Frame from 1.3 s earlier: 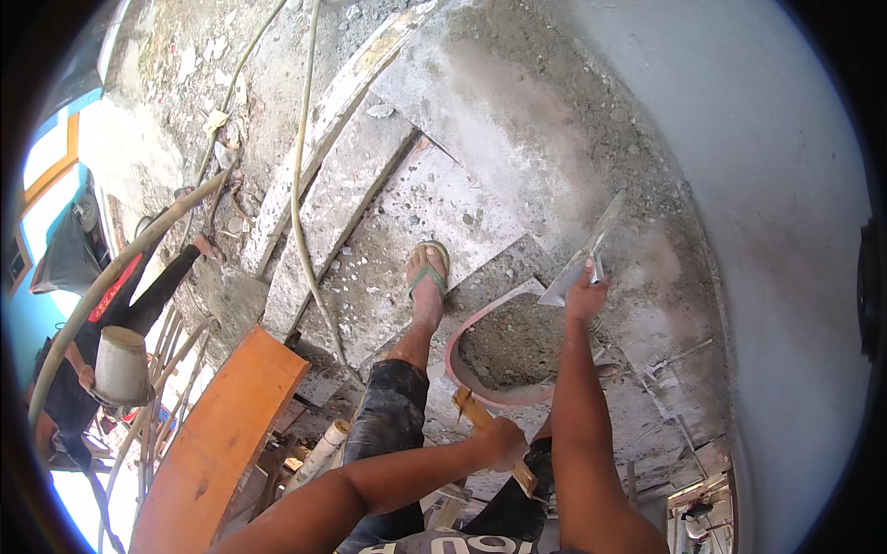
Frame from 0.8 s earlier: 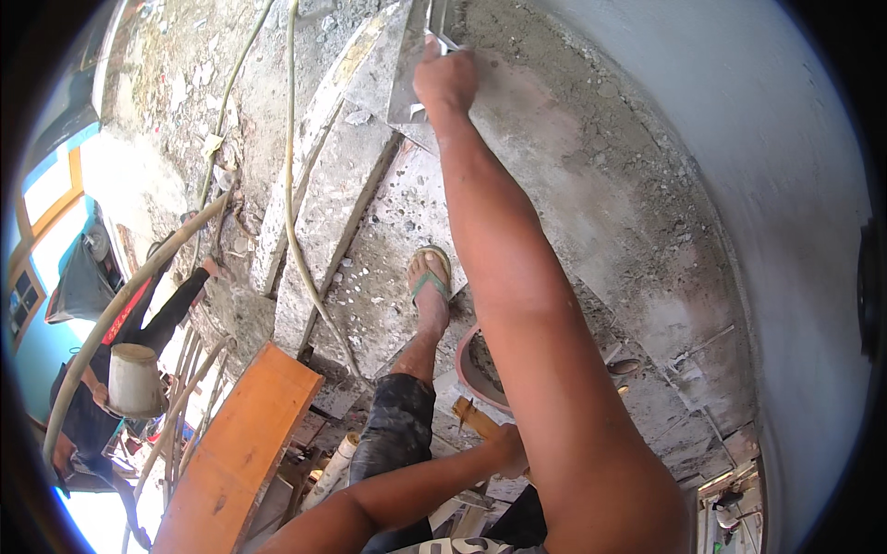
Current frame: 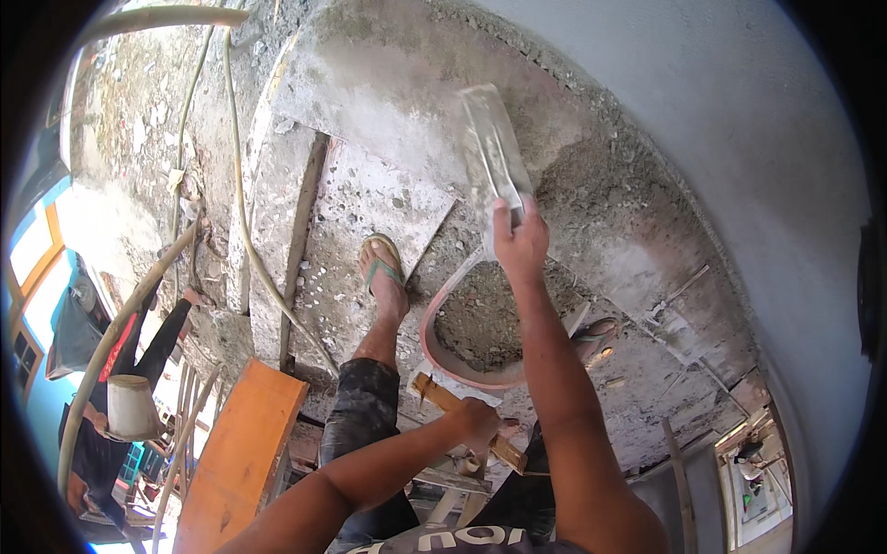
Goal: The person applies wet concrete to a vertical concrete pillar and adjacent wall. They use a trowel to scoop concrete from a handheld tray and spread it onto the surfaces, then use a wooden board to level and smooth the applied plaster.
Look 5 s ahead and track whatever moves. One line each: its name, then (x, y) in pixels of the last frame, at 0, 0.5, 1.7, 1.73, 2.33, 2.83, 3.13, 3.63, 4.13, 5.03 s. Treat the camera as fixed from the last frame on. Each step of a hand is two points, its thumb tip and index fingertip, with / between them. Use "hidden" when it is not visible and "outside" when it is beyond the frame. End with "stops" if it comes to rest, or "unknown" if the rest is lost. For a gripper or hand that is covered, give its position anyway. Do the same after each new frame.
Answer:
metal plastering trowel: (496, 155) (574, 167) (676, 252) (678, 260) (625, 299) (590, 299) (591, 324) (608, 343) (594, 307) (579, 359)
wooden float board: (463, 418) (478, 422) (620, 205) (621, 210) (283, 233) hidden hidden hidden hidden hidden
pink plastic scoop tray: (478, 320) (478, 320) (478, 320) (478, 320) (478, 320) (478, 320) (495, 316) (550, 333) (550, 333) (531, 326)
left hand: (477, 447)/(492, 434) (493, 445)/(502, 433) (607, 205)/(598, 191) (608, 206)/(601, 191) (298, 266)/(284, 247) (372, 290)/(364, 283) (434, 280)/(424, 274) (526, 273)/(524, 251) (536, 318)/(541, 296) (439, 277)/(426, 270)
right hand: (498, 194)/(512, 187) (579, 179)/(568, 169) (638, 258)/(645, 256) (641, 263)/(647, 261) (598, 288)/(601, 280) (575, 299)/(571, 286) (565, 336)/(572, 330) (567, 344)/(566, 340) (565, 310)/(577, 302) (534, 360)/(546, 358)

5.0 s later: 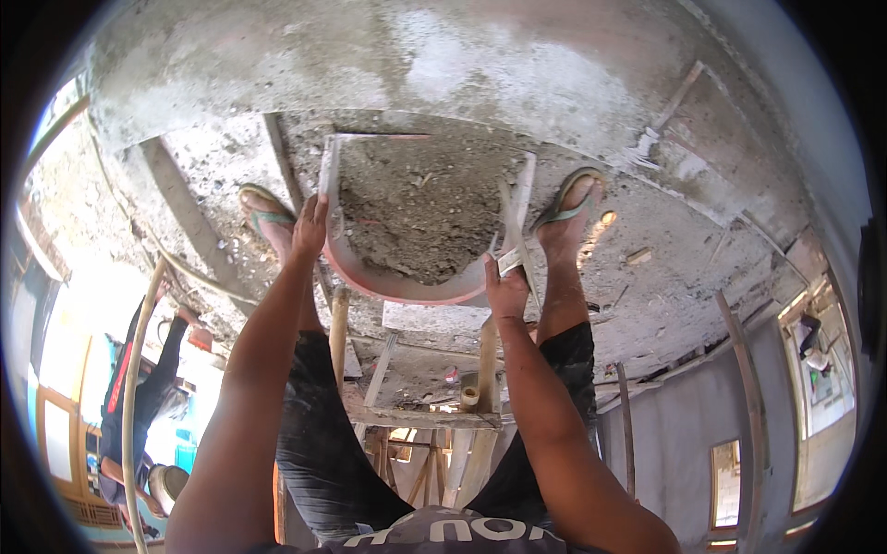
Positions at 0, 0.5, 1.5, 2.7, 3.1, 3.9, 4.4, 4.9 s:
metal plastering trowel: (514, 244) (649, 206) (690, 131) (690, 131) (690, 131) (690, 131) hidden hidden
pink plastic scoop tray: (420, 215) (408, 213) (418, 214) (406, 211) (397, 214) (438, 267) (158, 421) (90, 486)
left hand: (322, 197)/(318, 195) (337, 241)/(330, 236) (268, 233)/(261, 219) (314, 211)/(304, 195) (306, 209)/(306, 205) (345, 312)/(375, 320) (135, 497)/(176, 501) (125, 522)/(139, 526)
right hand: (483, 256)/(504, 248) (649, 201)/(638, 205) (654, 174)/(677, 183) (460, 204)/(451, 184) (455, 188)/(458, 189) (508, 269)/(541, 240) unknown

